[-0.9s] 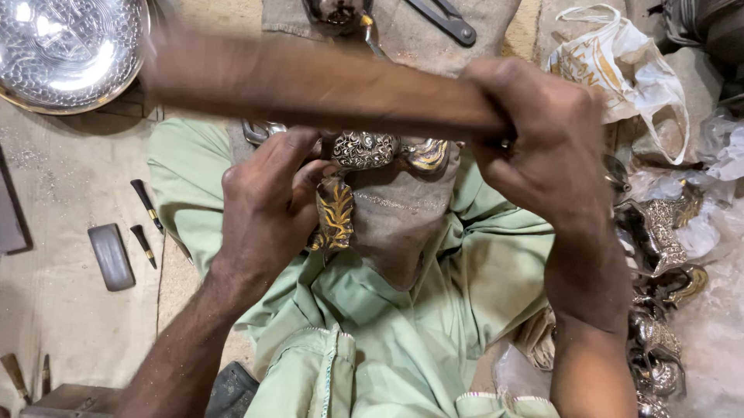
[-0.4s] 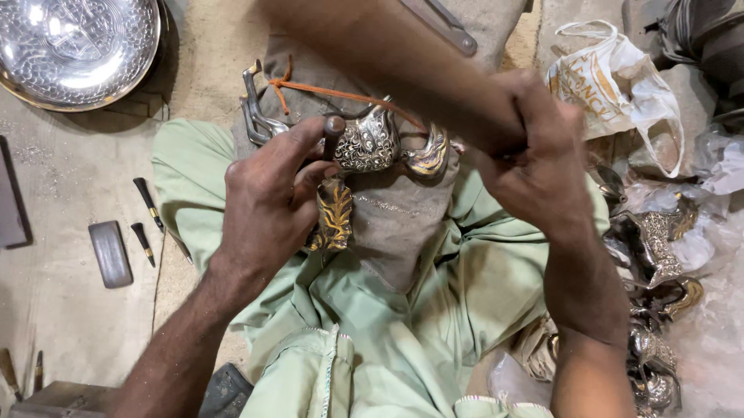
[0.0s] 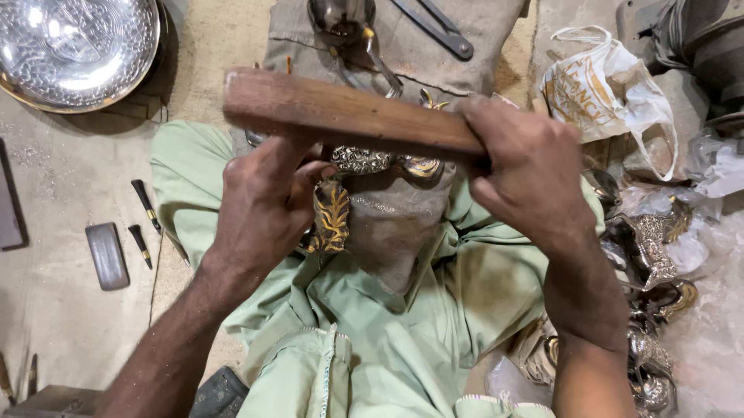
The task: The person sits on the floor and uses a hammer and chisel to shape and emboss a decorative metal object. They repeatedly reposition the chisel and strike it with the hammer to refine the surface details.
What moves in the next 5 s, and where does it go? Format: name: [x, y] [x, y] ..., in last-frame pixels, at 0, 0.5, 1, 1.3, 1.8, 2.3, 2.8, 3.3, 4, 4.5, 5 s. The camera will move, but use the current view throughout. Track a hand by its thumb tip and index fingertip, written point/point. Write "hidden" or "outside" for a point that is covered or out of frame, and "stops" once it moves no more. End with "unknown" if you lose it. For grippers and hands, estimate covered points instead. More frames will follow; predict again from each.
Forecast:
wooden mallet stick: [358, 116] [366, 111] [361, 119] [378, 109] [409, 112] [429, 112] [444, 98] [386, 140] [422, 54] [368, 69] [354, 96]
dark metal chisel punch: [328, 143] [327, 147] [329, 147] [330, 147] [336, 140] [339, 141] [339, 139] [330, 131] [315, 118] [315, 118] [314, 132]
left hand: [311, 163]/[323, 130] [317, 164]/[331, 125] [313, 167]/[332, 104] [320, 165]/[334, 114] [303, 172]/[338, 126] [303, 168]/[334, 118] [314, 168]/[337, 121] [297, 172]/[335, 134] [306, 149]/[312, 94] [317, 149]/[317, 113] [311, 153]/[311, 119]
right hand: [466, 138]/[474, 99] [460, 145]/[473, 125] [463, 158]/[473, 120] [462, 162]/[473, 119] [481, 153]/[494, 139] [494, 169]/[507, 143] [480, 174]/[495, 145] [466, 199]/[473, 153] [472, 175]/[508, 77] [471, 168]/[473, 77] [467, 189]/[470, 113]

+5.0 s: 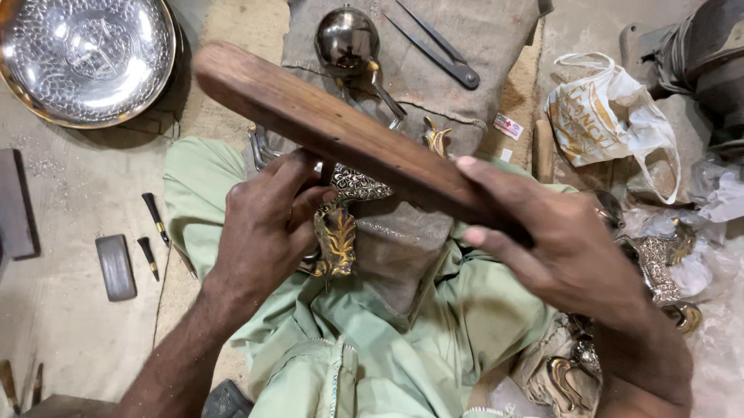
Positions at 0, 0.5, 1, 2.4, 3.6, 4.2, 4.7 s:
wooden mallet stick: [366, 143] [374, 150] [421, 134] [537, 99] [438, 143] [564, 88] [584, 46]
dark metal chisel punch: [327, 173] [328, 177] [283, 146] [360, 157] [366, 158] [244, 142] [253, 168]
left hand: [323, 191]/[324, 162] [310, 197]/[330, 153] [304, 167]/[296, 130] [321, 173]/[374, 132] [314, 177]/[377, 131] [279, 167]/[236, 115] [283, 194]/[257, 149]
right hand: [473, 232]/[476, 163] [473, 244]/[480, 169] [490, 250]/[518, 177] [498, 231]/[543, 163] [494, 252]/[521, 189] [505, 233]/[571, 156] [469, 173]/[502, 138]

